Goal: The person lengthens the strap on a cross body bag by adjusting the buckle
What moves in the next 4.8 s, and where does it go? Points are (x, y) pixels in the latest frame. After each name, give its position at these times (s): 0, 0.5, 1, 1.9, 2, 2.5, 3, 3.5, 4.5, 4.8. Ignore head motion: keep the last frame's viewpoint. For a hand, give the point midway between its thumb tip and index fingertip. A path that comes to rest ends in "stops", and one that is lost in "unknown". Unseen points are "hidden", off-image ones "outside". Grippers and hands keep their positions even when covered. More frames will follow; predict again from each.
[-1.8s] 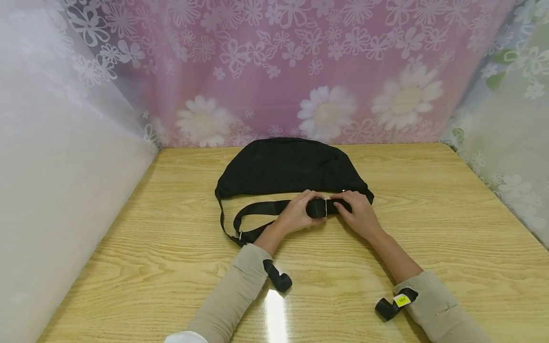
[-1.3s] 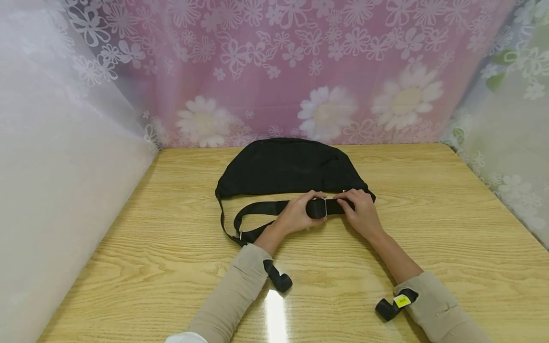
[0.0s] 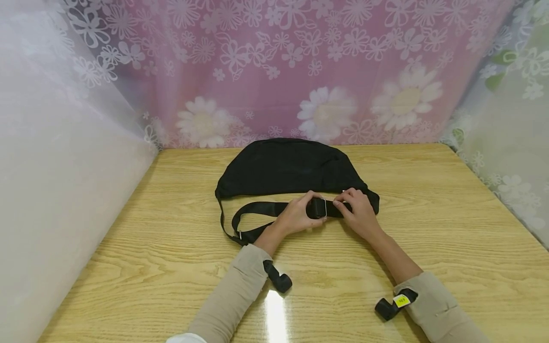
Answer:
left hand: (329, 209) (327, 206) (329, 208) (327, 207) (328, 207) (326, 204) (328, 207) (327, 203) (319, 200) (320, 201)

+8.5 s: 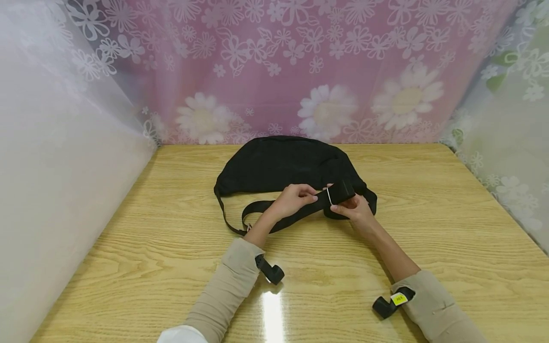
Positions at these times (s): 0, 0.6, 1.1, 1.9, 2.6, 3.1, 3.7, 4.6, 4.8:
left hand: (323, 197) (319, 200) (322, 199) (324, 198) (326, 200) (327, 205) stops
right hand: (335, 195) (335, 195) (335, 196) (335, 196) (333, 199) (329, 205) (328, 207) (328, 205) (330, 202)

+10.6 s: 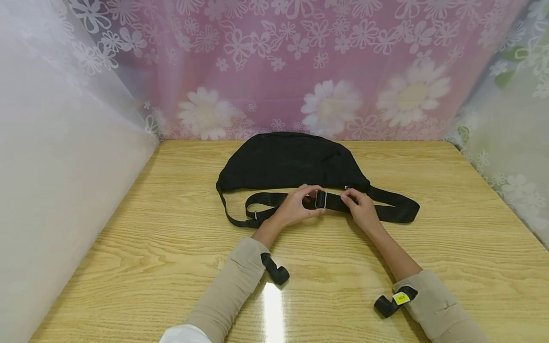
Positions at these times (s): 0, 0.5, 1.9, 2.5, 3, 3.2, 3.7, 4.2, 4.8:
left hand: (329, 200) (327, 198) (319, 198) (325, 198) (319, 199) (319, 199) (323, 199) (316, 202) (324, 199)
right hand: (346, 196) (342, 195) (334, 197) stops

